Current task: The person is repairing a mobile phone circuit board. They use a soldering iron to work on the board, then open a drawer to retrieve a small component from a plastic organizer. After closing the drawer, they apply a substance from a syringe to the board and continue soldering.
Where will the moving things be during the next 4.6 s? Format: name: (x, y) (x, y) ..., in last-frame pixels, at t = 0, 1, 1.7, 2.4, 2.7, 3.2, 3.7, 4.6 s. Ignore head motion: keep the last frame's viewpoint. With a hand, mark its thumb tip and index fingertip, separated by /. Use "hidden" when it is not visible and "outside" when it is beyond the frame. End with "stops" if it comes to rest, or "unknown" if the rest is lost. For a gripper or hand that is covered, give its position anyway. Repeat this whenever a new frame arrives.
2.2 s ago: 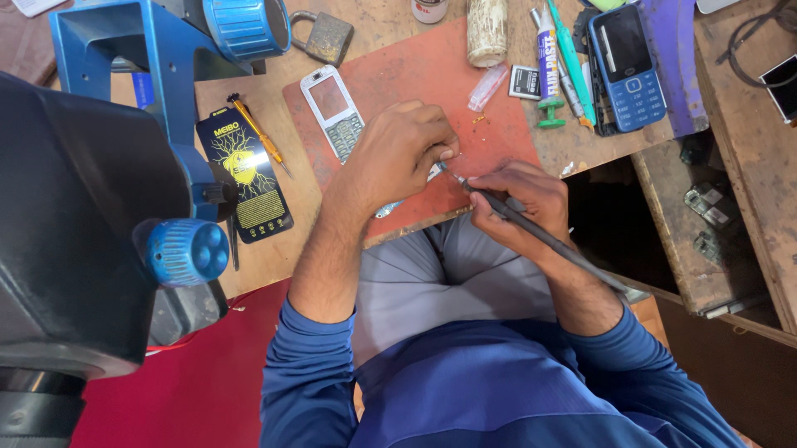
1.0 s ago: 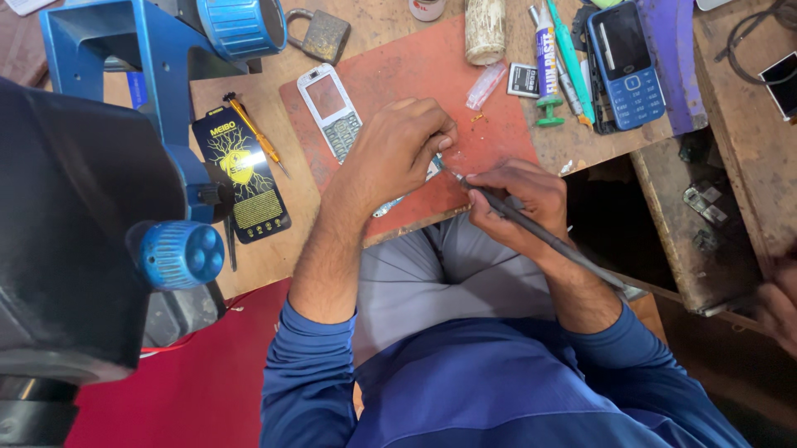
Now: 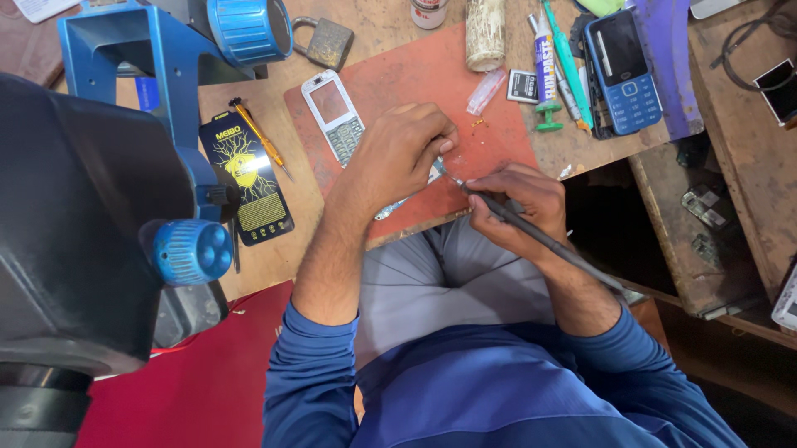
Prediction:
black soldering iron: (519, 224) (520, 225) (519, 225) (519, 225) (520, 225) (520, 224) (519, 224) (583, 223)
left hand: (447, 141)/(443, 138) (448, 136)/(442, 133) (447, 136)/(441, 133) (447, 135)/(442, 134) (447, 137)/(442, 133) (446, 136)/(441, 132) (446, 136)/(441, 133) (424, 107)/(427, 102)
right hand: (471, 198)/(473, 182) (472, 198)/(474, 184) (471, 198)/(473, 182) (473, 198)/(473, 182) (473, 199)/(474, 184) (472, 198)/(473, 182) (472, 197)/(473, 182) (538, 179)/(543, 170)

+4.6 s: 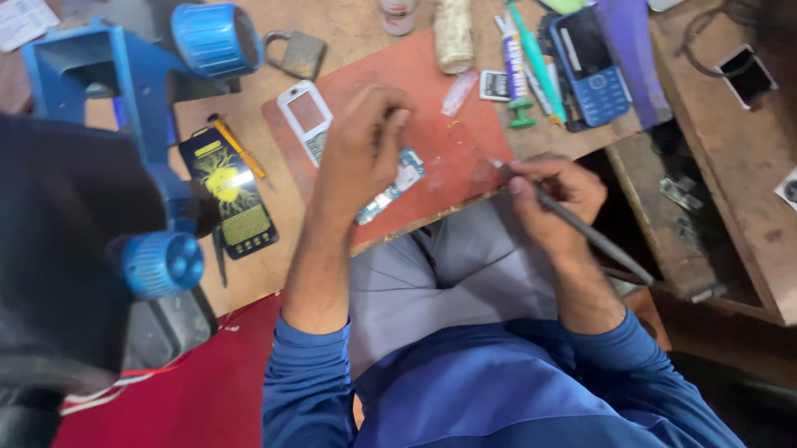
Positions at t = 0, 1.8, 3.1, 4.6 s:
large clear plastic organizer box: hidden hidden (428, 228) (447, 279)
left hand: (399, 112)/(401, 108) (381, 275)/(357, 251) (367, 281)/(331, 286) (324, 388)/(319, 359)
right hand: (517, 175)/(522, 167) (750, 131)/(734, 119) (504, 213)/(546, 220) (595, 271)/(581, 229)

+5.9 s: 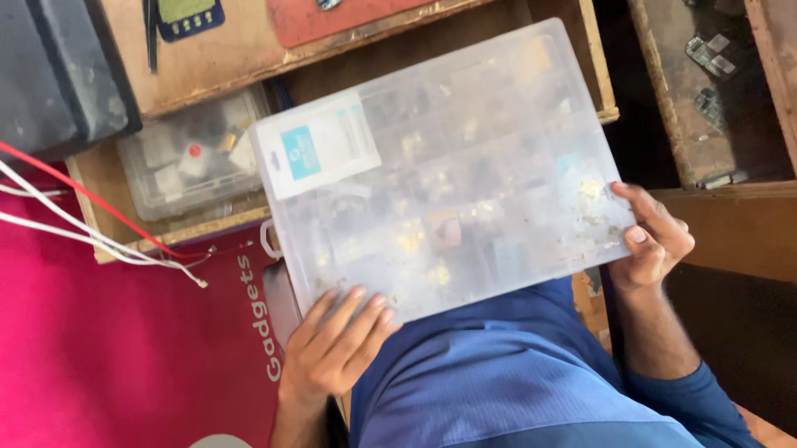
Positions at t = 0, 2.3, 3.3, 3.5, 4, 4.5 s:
large clear plastic organizer box: (442, 180) (448, 210) (431, 217) stops
small yellow and white parts box: (445, 230) (445, 230) (440, 276) (434, 269) (456, 265) (437, 261)
right hand: (636, 227)/(622, 182) (575, 233)/(594, 208) (456, 278)/(455, 266) (491, 243)/(460, 228) (489, 227)/(439, 235) (473, 256)/(459, 258)

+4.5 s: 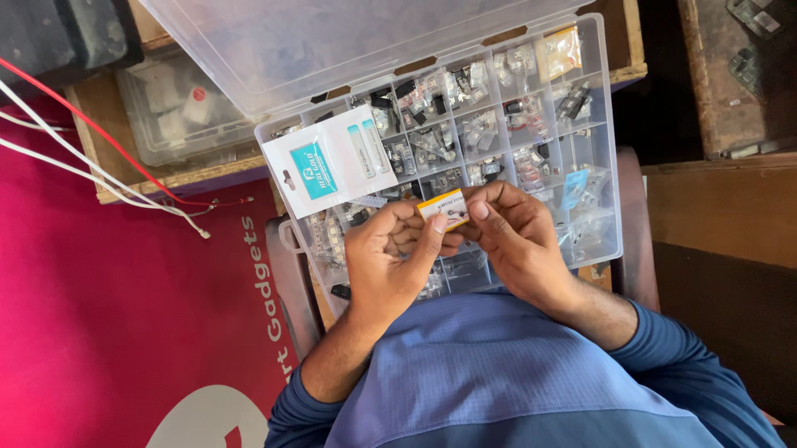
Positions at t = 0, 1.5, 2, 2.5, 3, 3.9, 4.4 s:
large clear plastic organizer box: (442, 165) (442, 165) (435, 162) (442, 96) (461, 92) outside outside
left hand: (439, 219)/(440, 213) (143, 172)/(219, 150) (332, 284)/(278, 227) (330, 216)/(283, 181) (317, 189)/(315, 174) (375, 67)/(297, 10) outside
right hand: (483, 203)/(468, 205) outside outside (601, 156)/(617, 90) (637, 137)/(618, 126) (561, 44)/outside outside

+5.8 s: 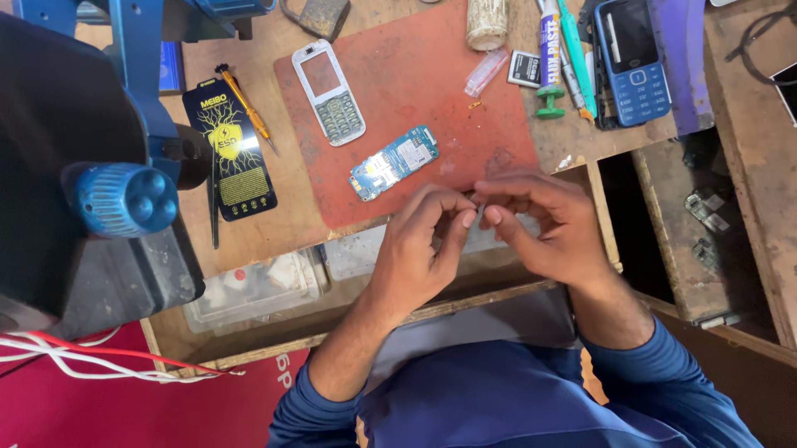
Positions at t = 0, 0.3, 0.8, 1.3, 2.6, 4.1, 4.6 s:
blue phone circuit board: (394, 163) (394, 163) (394, 163) (394, 163) (396, 168) (408, 163) (412, 162)
tiny phone component: (481, 213) (477, 223) (475, 229) (474, 232) hidden hidden hidden
left hand: (471, 215)/(466, 208) (476, 237)/(464, 220) (467, 247)/(465, 229) (468, 243)/(461, 232) (408, 217)/(401, 209) (446, 200)/(446, 189) (434, 196)/(431, 183)
right hand: (493, 214)/(483, 186) (487, 222)/(483, 216) (486, 228)/(479, 228) (490, 234)/(480, 221) (438, 173)/(418, 123) (658, 162)/(650, 178) (459, 189)/(461, 153)

